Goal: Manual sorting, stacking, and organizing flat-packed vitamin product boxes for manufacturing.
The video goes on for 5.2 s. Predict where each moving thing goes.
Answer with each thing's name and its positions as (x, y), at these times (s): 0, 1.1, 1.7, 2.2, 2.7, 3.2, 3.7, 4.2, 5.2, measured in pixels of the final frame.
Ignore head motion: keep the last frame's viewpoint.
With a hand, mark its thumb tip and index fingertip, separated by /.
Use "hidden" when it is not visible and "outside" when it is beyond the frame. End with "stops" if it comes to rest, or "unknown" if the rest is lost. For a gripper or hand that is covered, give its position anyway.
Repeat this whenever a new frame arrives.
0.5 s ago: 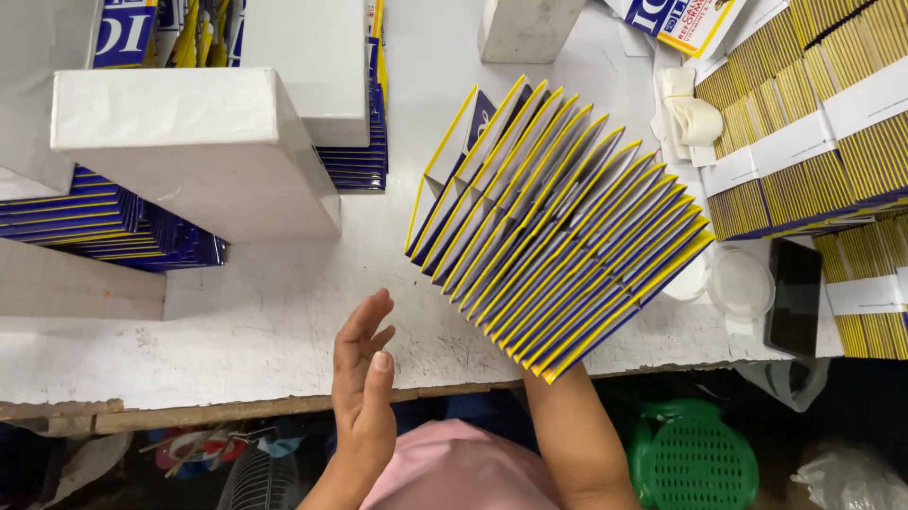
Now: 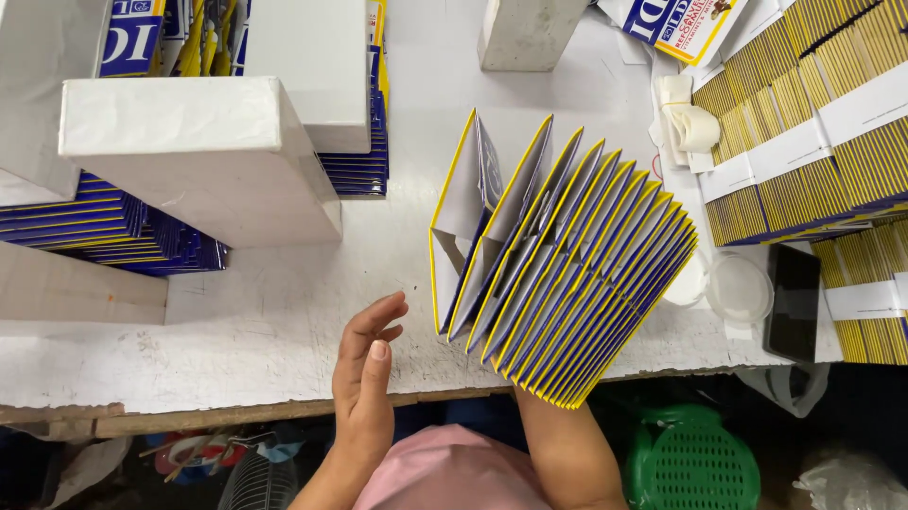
stack of blue and yellow flat vitamin boxes: (565, 262) (474, 235) (479, 286) (499, 254) (452, 298) (451, 281) (463, 296) (469, 307) (464, 289)
left hand: (382, 343)/(392, 302) (461, 284)/(406, 243) (478, 320)/(444, 259) (484, 287)/(436, 224) (458, 329)/(393, 250) (450, 294)/(433, 239) (467, 280)/(430, 224) (470, 305)/(429, 239) (471, 317)/(448, 271)
right hand: (569, 313)/(571, 301) (583, 270)/(581, 247) (480, 230)/(482, 192) (599, 236)/(576, 103) (524, 272)/(525, 250) (509, 204)/(524, 161) (488, 253)/(495, 216) (510, 300)/(561, 230) (473, 299)/(451, 193)

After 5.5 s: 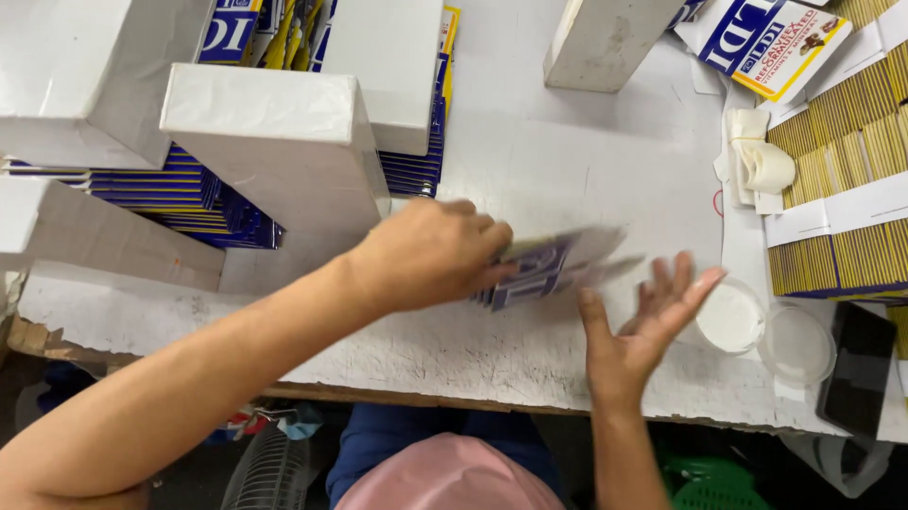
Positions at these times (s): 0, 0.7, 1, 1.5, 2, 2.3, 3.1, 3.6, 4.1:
stack of blue and yellow flat vitamin boxes: (539, 269) (520, 256) (540, 268) (548, 258) (546, 252) (565, 101) (421, 83) (414, 137) (414, 132)
white wrapped rectangular block: (383, 68) (383, 68) (383, 68) (383, 68) (394, 56) outside (350, 64) (358, 65) (358, 72)
left hand: (511, 278)/(484, 251) (451, 255)/(458, 245) (510, 215)/(460, 151) (448, 44)/outside (451, 70)/outside outside (409, 62)/outside (411, 68)/outside (421, 68)/(351, 15)
right hand: (585, 288)/(723, 271) (573, 279)/(636, 235) (599, 277)/(631, 240) (607, 262)/(618, 235) (602, 260)/(625, 235) (603, 139)/(687, 124) (411, 97)/(459, 54) (418, 90)/(454, 47) (439, 67)/(451, 60)

